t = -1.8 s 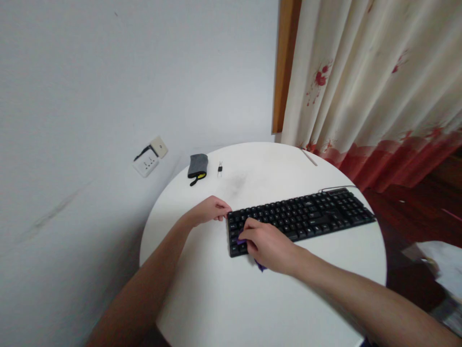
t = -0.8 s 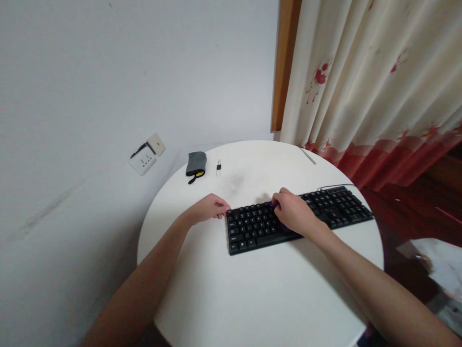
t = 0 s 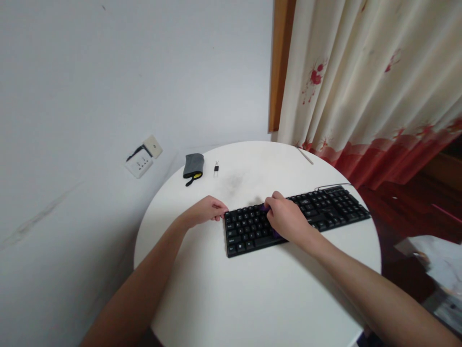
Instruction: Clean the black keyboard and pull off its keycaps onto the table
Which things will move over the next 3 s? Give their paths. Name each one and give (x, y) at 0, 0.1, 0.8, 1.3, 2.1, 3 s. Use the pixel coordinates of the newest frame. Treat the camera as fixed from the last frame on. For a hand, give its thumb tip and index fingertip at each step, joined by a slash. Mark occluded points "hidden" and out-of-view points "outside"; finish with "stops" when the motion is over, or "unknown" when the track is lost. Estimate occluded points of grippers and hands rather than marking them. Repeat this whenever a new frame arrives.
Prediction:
purple cleaning cloth: (268, 211) (260, 216) (257, 214) hidden hidden (276, 218)
right hand: (273, 211)/(266, 212) (267, 220)/(260, 220) (263, 218)/(257, 218) (246, 237)/(242, 234) (250, 231)/(246, 230) (285, 222)/(276, 222)

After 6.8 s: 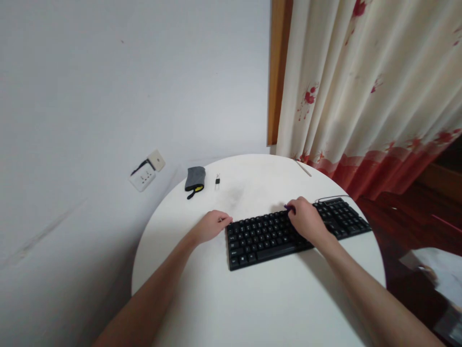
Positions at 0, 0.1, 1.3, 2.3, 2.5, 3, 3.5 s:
purple cleaning cloth: (289, 209) (280, 215) (276, 217) (301, 207) (273, 227) (308, 216) (274, 237)
right hand: (291, 210)/(285, 209) (284, 217)/(276, 216) (282, 216)/(273, 216) (303, 207)/(297, 206) (279, 228)/(270, 228) (307, 205)/(301, 204) (276, 227)/(265, 226)

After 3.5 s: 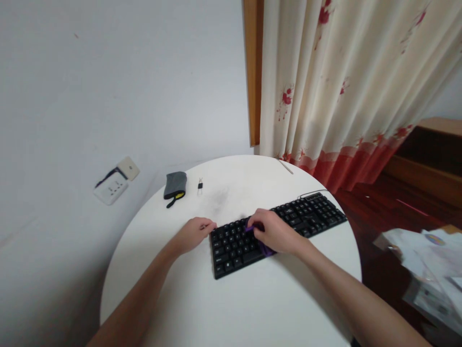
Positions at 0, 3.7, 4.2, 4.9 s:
purple cleaning cloth: (258, 240) (288, 230) (277, 273) (321, 230)
right hand: (260, 229)/(250, 230) (288, 219)/(280, 219) (279, 256)/(268, 258) (323, 223)/(319, 213)

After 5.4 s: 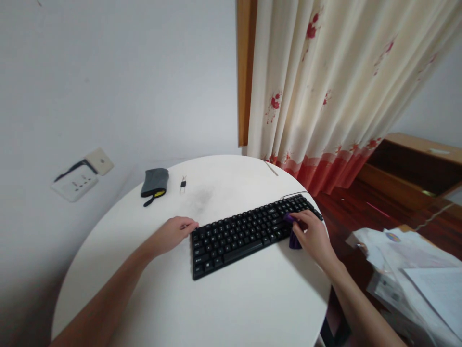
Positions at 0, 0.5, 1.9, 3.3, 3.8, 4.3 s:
purple cleaning cloth: (293, 231) (279, 210) (302, 215) (320, 216) (309, 234) (300, 238)
right hand: (295, 221)/(288, 216) (280, 208)/(271, 208) (304, 208)/(296, 204) (327, 213)/(322, 206) (312, 227)/(310, 222) (306, 233)/(299, 229)

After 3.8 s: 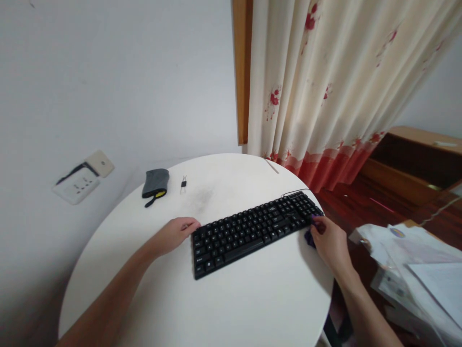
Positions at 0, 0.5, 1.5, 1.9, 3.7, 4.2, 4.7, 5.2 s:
purple cleaning cloth: (310, 231) (301, 235) (241, 260) (197, 278) (292, 197) (307, 190) (304, 188) (281, 198)
left hand: (200, 224)/(197, 235) (200, 224)/(198, 234) (199, 226)/(200, 234) (199, 225)/(201, 233) (199, 226)/(190, 237) stops
right hand: (313, 225)/(311, 220) (307, 231)/(300, 226) (248, 265)/(238, 269) (205, 297)/(199, 297) (298, 194)/(287, 196) (312, 188)/(304, 190) (309, 186)/(301, 188) (286, 195)/(278, 199)

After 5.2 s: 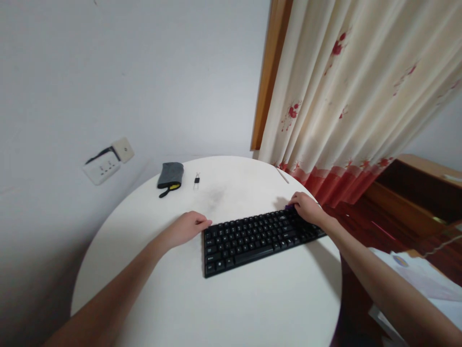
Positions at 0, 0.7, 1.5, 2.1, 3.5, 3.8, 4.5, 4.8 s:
purple cleaning cloth: (291, 208) (313, 208) (322, 210) (337, 228) (202, 228) (204, 232) (204, 239) (205, 293)
left hand: (213, 223)/(199, 232) (213, 222)/(200, 232) (213, 223)/(199, 231) (213, 222)/(199, 231) (206, 207)/(203, 228) (208, 212)/(205, 231) (211, 217)/(206, 230) (213, 217)/(205, 230)
right hand: (297, 205)/(287, 208) (319, 206)/(310, 208) (327, 212)/(317, 208) (340, 226)/(333, 224) (209, 225)/(205, 232) (211, 228)/(205, 234) (206, 234)/(202, 239) (210, 293)/(207, 301)

